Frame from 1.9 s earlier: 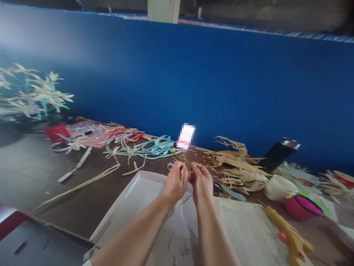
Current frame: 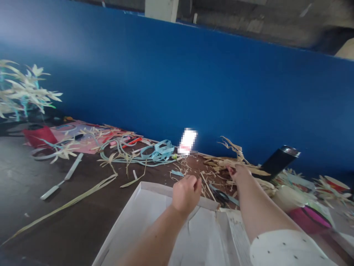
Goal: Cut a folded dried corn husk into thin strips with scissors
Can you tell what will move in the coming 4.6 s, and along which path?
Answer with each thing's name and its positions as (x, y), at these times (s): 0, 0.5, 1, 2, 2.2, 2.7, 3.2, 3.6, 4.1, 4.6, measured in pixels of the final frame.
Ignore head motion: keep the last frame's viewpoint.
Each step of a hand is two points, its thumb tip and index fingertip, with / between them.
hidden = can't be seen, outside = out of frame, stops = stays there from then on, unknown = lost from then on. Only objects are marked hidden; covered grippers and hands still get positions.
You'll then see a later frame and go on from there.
long narrow corn husk: hidden hidden hidden (195, 173) (194, 176) (207, 174) (243, 146) (251, 169) stops
left hand: (198, 180)/(194, 189) (199, 181)/(195, 189) (199, 181)/(195, 190) (195, 178)/(192, 167) (190, 175)/(190, 177) (195, 170)/(194, 167) (194, 175)/(195, 165) (196, 178)/(201, 170) (195, 177)/(200, 171) (189, 174)/(194, 169)

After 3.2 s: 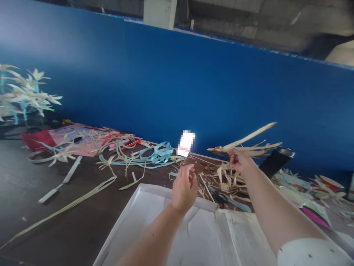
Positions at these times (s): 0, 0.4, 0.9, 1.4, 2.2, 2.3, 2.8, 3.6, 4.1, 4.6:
wide folded corn husk: hidden hidden hidden hidden (205, 182) (203, 178) (200, 165) (193, 165) (195, 164) (189, 162)
long narrow corn husk: (241, 147) (248, 170) stops
curled corn husk scrap: hidden hidden hidden hidden (216, 206) (215, 206) (211, 211) (211, 213) (210, 213) (209, 210)
left hand: (193, 176)/(194, 166) (195, 179)/(200, 171) (193, 178)/(199, 172) (188, 175)/(192, 170) (200, 183)/(196, 187) (197, 180)/(194, 183) (191, 172)/(188, 176) stops
right hand: (230, 149)/(232, 151) (216, 165)/(215, 164) (215, 166)/(214, 166) unknown

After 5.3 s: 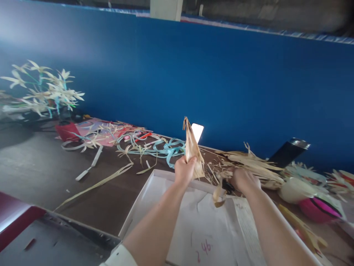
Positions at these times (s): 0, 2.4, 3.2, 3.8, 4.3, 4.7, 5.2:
black-handled scissors: (227, 186) (227, 186) (224, 184) (234, 168) (231, 164) (229, 160) (225, 153)

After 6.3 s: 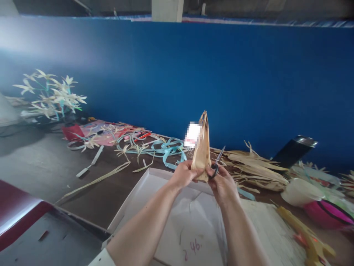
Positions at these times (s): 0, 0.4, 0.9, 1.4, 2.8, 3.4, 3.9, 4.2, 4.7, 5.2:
wide folded corn husk: (202, 148) (192, 143) (187, 145) (171, 137) (173, 139) (172, 139) (177, 138) (177, 138) (178, 139) (187, 140)
black-handled scissors: (216, 166) (211, 165) (214, 165) (196, 173) (197, 173) (195, 173) (197, 173) (198, 173) (196, 173) (201, 174)
left hand: (205, 169)/(203, 168) (199, 161)/(198, 160) (199, 160)/(198, 158) (184, 149)/(184, 150) (186, 150)/(185, 151) (183, 149)/(183, 153) (188, 153)/(186, 155) (187, 152)/(186, 155) (184, 150)/(185, 155) (192, 157)/(191, 158)
right hand: (207, 168)/(210, 162) (205, 171)/(206, 163) (205, 168)/(208, 161) (193, 175)/(190, 174) (191, 174)/(189, 171) (189, 174)/(188, 171) (190, 174)/(189, 171) (191, 173)/(190, 170) (189, 175)/(188, 173) (193, 173)/(191, 171)

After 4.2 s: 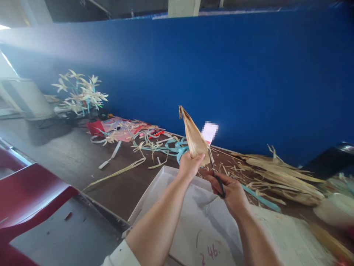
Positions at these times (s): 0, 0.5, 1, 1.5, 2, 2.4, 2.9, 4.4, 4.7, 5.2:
wide folded corn husk: (194, 138) (196, 138) (206, 141) (207, 140) (208, 141) (209, 141) (214, 139) (220, 140) stops
black-handled scissors: (215, 176) (214, 176) (219, 177) (221, 177) (221, 178) (222, 178) (223, 177) (223, 172) stops
left hand: (205, 153)/(203, 156) (202, 151)/(201, 156) (210, 158)/(208, 159) (209, 158)/(206, 161) (208, 159)/(205, 160) (207, 158)/(204, 158) (205, 154)/(202, 156) (206, 153)/(203, 155) (205, 155)/(203, 157) (206, 159)/(205, 161)
right hand: (209, 176)/(207, 172) (207, 177)/(205, 174) (212, 176)/(208, 173) (213, 175)/(212, 173) (214, 177)/(213, 174) (215, 177)/(216, 182) (216, 178)/(219, 187) (216, 177)/(219, 185) (217, 177)/(220, 185) (217, 175)/(216, 179)

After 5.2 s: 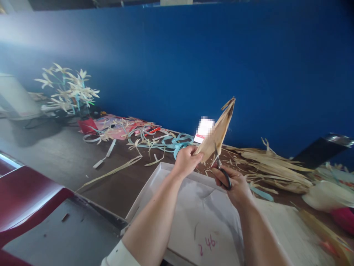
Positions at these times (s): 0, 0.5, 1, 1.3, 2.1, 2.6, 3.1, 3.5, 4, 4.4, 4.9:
wide folded corn husk: (217, 134) (198, 125) (196, 126) (195, 127) (195, 128) (193, 129) (196, 132) (196, 133) (194, 132) (197, 134) (196, 136)
black-handled scissors: (220, 166) (208, 171) (206, 171) (207, 170) (208, 170) (209, 169) (210, 170) stops
left hand: (202, 154)/(201, 156) (196, 148)/(195, 151) (197, 149)/(196, 151) (198, 150)/(197, 151) (198, 150)/(197, 152) (198, 150)/(197, 151) (201, 152)/(200, 154) (202, 152)/(201, 153) (198, 148)/(195, 156) (200, 150)/(198, 156) (200, 150)/(199, 155)
right hand: (214, 169)/(213, 173) (203, 176)/(200, 172) (201, 175)/(198, 171) (202, 174)/(199, 170) (204, 173)/(201, 172) (203, 172)/(201, 172) (206, 171)/(202, 172) (206, 171)/(203, 170) (204, 172)/(202, 170) (205, 172)/(203, 171) (206, 171)/(204, 173)

